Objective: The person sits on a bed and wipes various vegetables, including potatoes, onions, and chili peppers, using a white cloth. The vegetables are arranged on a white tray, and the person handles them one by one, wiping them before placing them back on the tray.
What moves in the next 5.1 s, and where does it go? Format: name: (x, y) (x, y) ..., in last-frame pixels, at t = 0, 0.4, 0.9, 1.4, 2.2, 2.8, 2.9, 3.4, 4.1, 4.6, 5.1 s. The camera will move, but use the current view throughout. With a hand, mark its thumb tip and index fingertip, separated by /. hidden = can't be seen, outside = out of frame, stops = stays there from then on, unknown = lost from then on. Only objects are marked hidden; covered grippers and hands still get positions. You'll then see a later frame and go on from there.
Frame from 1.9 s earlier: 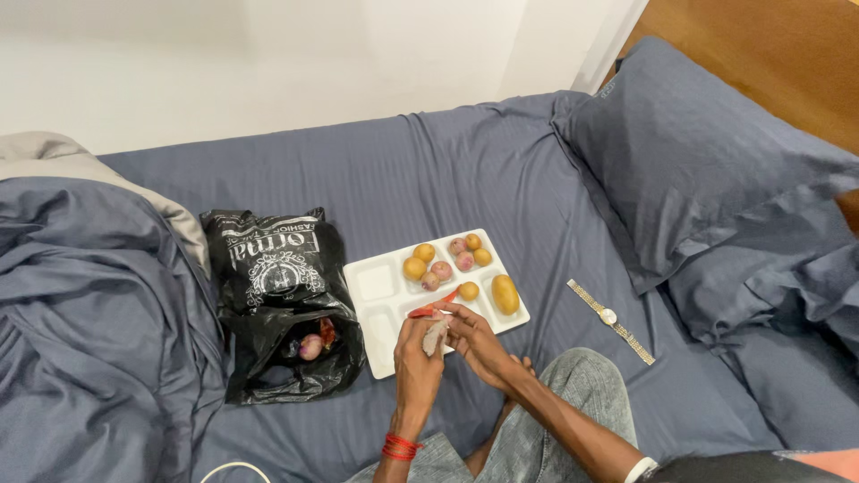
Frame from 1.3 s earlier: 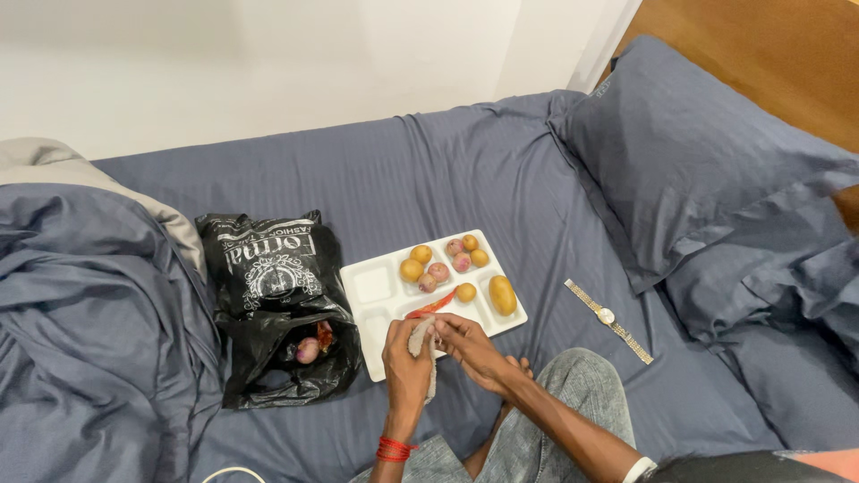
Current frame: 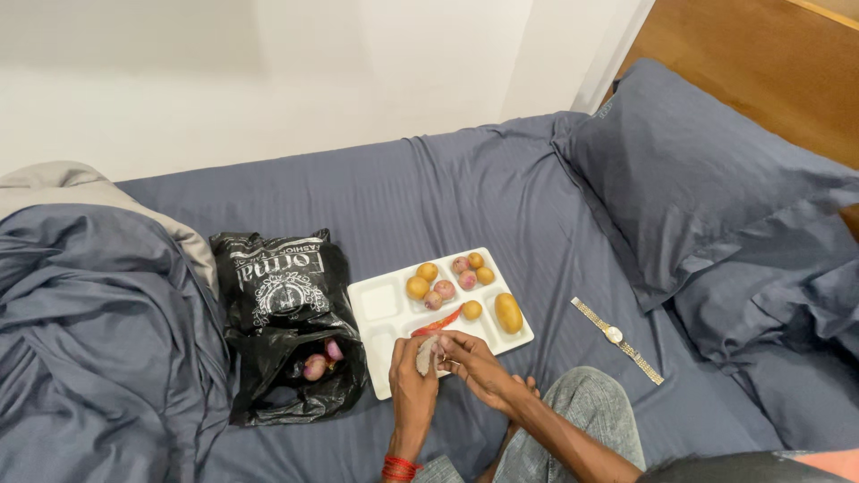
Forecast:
off-white wiping cloth: (427, 354) (431, 359) (432, 356) (435, 378) (402, 389) (400, 389) (409, 392) (412, 392) (406, 379) (411, 370) (454, 351)
small pointed pink onion: (442, 352) (446, 351) (445, 352) hidden hidden hidden (387, 297) stops
round pink-purple onion: (314, 366) (314, 366) (314, 366) (314, 366) (314, 366) (314, 366) (314, 366) (367, 364) (452, 361) stops
left hand: (432, 347)/(430, 338) (439, 351)/(435, 339) (434, 352)/(433, 336) (424, 343)/(417, 345) (392, 361)/(388, 358) (394, 363)/(391, 360) (403, 370)/(398, 362) (423, 386)/(413, 382) (398, 365)/(398, 361) (405, 363)/(404, 349) (456, 355)/(455, 333)
right hand: (445, 338)/(428, 337) (450, 334)/(431, 334) (447, 338)/(432, 333) (441, 341)/(428, 333) (390, 312)/(372, 303) (343, 296)/(337, 289) (322, 352)/(304, 347) (336, 366)/(312, 367) (449, 343)/(439, 351) (450, 336)/(437, 349) (464, 345)/(452, 344)

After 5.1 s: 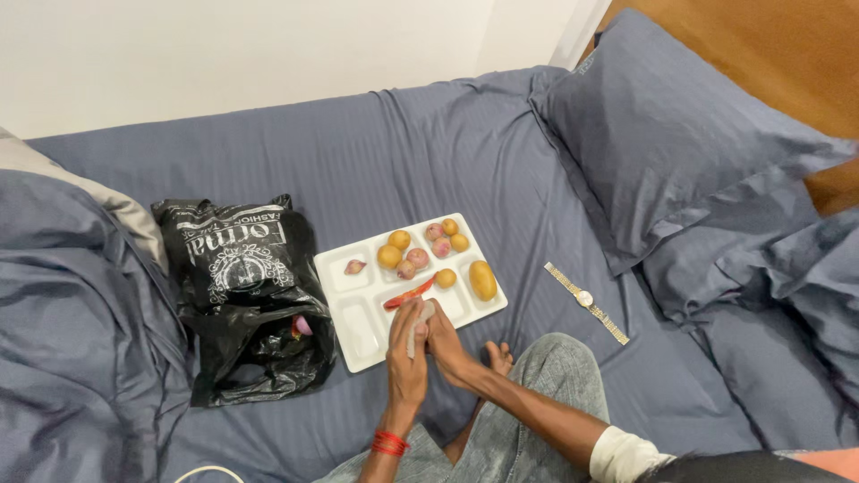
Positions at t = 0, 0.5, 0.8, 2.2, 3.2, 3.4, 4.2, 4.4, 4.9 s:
off-white wiping cloth: (419, 322) (412, 319) (397, 315) (424, 322) (424, 324) (410, 322) (430, 311) (423, 315) (411, 320)
round pink-purple onion: (418, 329) (423, 329) hidden hidden hidden (426, 328) (443, 301) (438, 308) (425, 326)
left hand: (421, 326)/(419, 303) (413, 323)/(419, 304) (432, 343)/(435, 312) (429, 336)/(430, 302) (426, 343)/(436, 311) (411, 324)/(416, 302) (429, 344)/(443, 303) (415, 323)/(418, 293) (407, 327)/(405, 298)
right hand: (429, 313)/(416, 312) (426, 311)/(417, 316) (442, 319)/(427, 313) (431, 313)/(424, 308) (442, 310)/(431, 309) (434, 305)/(421, 317) (442, 299)/(431, 306) (433, 300)/(423, 307) (430, 308)/(421, 312)

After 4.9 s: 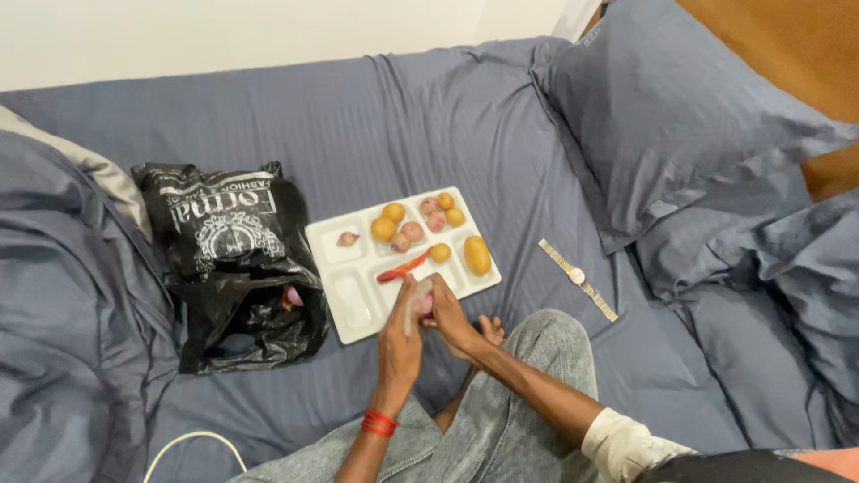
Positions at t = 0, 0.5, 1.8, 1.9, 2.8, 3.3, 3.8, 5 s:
off-white wiping cloth: (415, 299) (422, 301) (433, 300) (417, 299) (427, 299) (428, 300) (394, 310) (417, 297)
left hand: (410, 306)/(409, 276) (417, 314)/(412, 280) (430, 318)/(432, 285) (416, 303)/(414, 278) (429, 323)/(436, 284) (423, 311)/(424, 276) (367, 294)/(389, 283) (419, 304)/(419, 277)
right hand: (432, 285)/(422, 289) (422, 289)/(420, 287) (442, 275)/(426, 282) (434, 280)/(419, 288) (436, 275)/(418, 287) (433, 281)/(421, 286) (431, 273)/(412, 281) (430, 284)/(418, 307)

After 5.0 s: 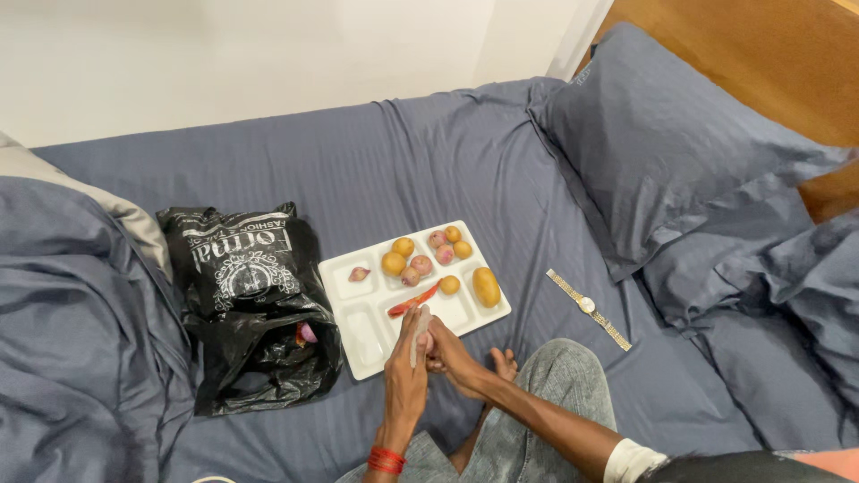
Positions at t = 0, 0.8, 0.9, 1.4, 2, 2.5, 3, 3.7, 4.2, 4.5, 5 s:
off-white wiping cloth: (419, 330) (413, 356) (411, 353) (414, 329) (422, 334) (418, 338) (422, 349) (415, 354) (418, 367) (413, 363) (410, 361)
round pink-purple onion: (425, 341) (424, 323) (425, 324) (424, 338) (425, 333) (425, 328) (425, 329) (424, 321) (388, 295) (365, 280) (362, 279)
left hand: (420, 336)/(419, 310) (388, 330)/(405, 320) (382, 329)/(398, 317) (417, 334)/(413, 308) (422, 337)/(419, 312) (415, 333)/(419, 313) (414, 337)/(416, 320) (403, 331)/(406, 325) (397, 331)/(397, 326) (394, 332)/(395, 327) (388, 331)/(390, 327)
right hand: (431, 317)/(421, 341) (435, 304)/(414, 315) (437, 304)/(419, 316) (430, 318)/(418, 323) (438, 313)/(428, 317) (436, 313)/(431, 322) (430, 312)/(429, 316) (424, 307)/(427, 308) (378, 303)/(377, 290) (358, 290)/(356, 274) (345, 284)/(331, 277)

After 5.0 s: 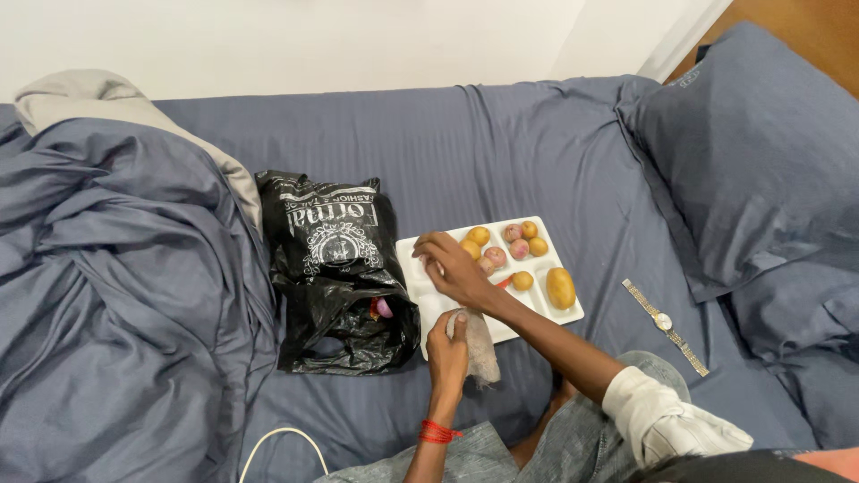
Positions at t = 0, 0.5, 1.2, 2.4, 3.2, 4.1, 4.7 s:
off-white wiping cloth: (479, 349) (484, 382) (471, 329) (497, 329) (496, 323) (482, 342) (486, 350)
purple onion: (384, 307) (432, 312) (493, 317) hidden (495, 317) (488, 319) (486, 324)
left hand: (461, 317)/(461, 315) (467, 329)/(465, 325) (460, 322)/(459, 314) (495, 329)/(491, 300) (491, 329)/(495, 294) (476, 318)/(471, 304) (477, 315)/(474, 306)
right hand: (428, 267)/(416, 259) (390, 313)/(372, 307) (496, 298)/(491, 313) (495, 302)/(477, 308) (497, 289)/(479, 302) (497, 296)/(468, 305) (490, 307)/(479, 294)

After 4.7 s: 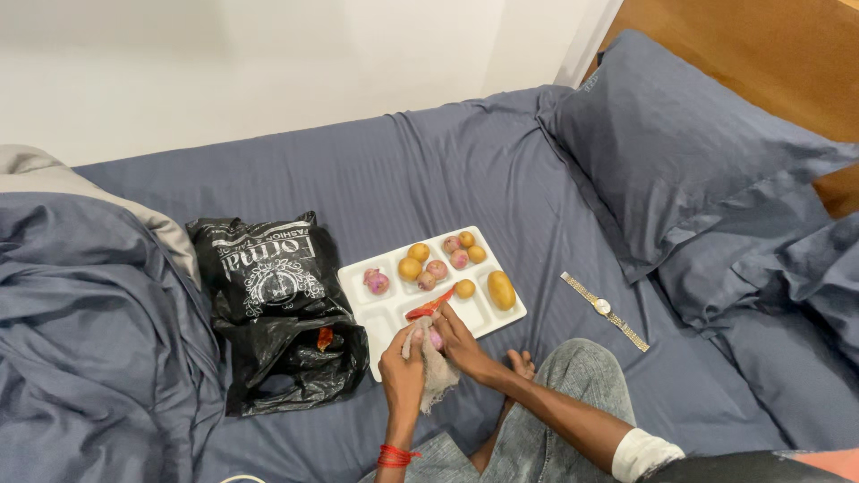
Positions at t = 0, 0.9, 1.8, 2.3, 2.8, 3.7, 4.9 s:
off-white wiping cloth: (432, 365) (426, 337) (419, 366) (429, 353) (431, 340) (433, 341) (425, 367)
purple onion: (434, 338) (440, 336) (420, 350) hidden hidden hidden (427, 347)
left hand: (419, 331)/(416, 322) (423, 337)/(421, 320) (401, 338)/(404, 321) (421, 338)/(419, 318) (424, 349)/(423, 318) (430, 345)/(427, 316) (407, 338)/(408, 329)
right hand: (435, 320)/(424, 309) (440, 306)/(417, 315) (418, 323)/(415, 328) (435, 304)/(427, 313) (439, 306)/(425, 308) (444, 306)/(425, 308) (424, 322)/(418, 322)

